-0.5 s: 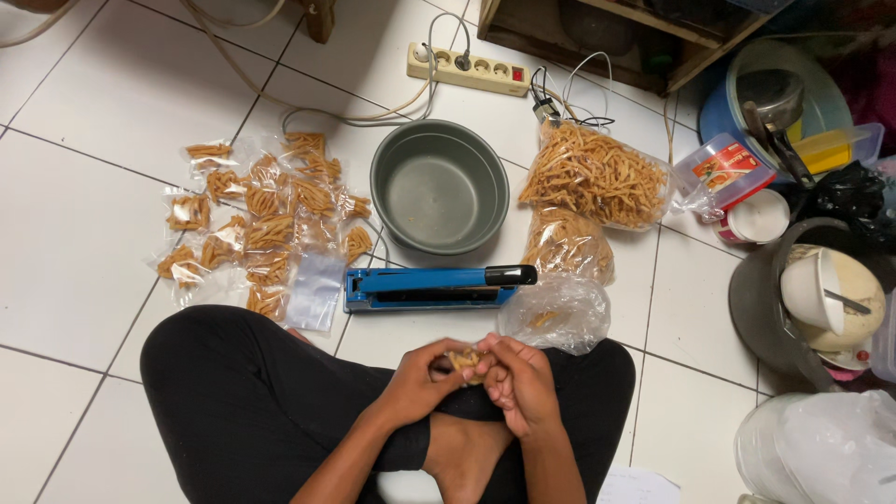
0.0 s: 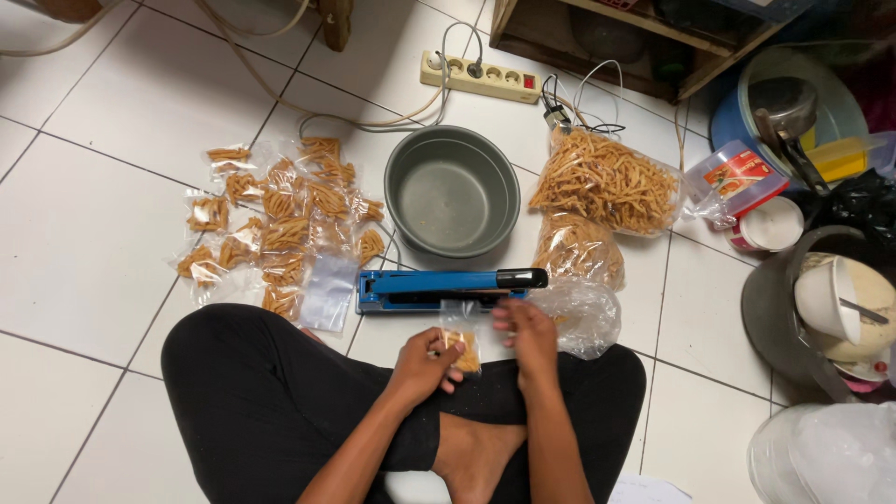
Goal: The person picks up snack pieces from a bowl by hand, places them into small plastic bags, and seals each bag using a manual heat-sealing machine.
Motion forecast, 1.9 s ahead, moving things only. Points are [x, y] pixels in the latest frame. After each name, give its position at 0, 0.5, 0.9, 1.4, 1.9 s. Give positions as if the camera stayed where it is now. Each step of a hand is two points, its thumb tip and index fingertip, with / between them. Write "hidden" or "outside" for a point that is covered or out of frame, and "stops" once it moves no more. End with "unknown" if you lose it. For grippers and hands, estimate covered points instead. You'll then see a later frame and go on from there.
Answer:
small clear bag of snack sticks: [459, 344] [447, 319] stops
left hand: [466, 343]/[461, 343] [447, 316]/[442, 319] stops
right hand: [515, 304]/[502, 302] [510, 253]/[508, 259] [499, 258]/[500, 269] stops

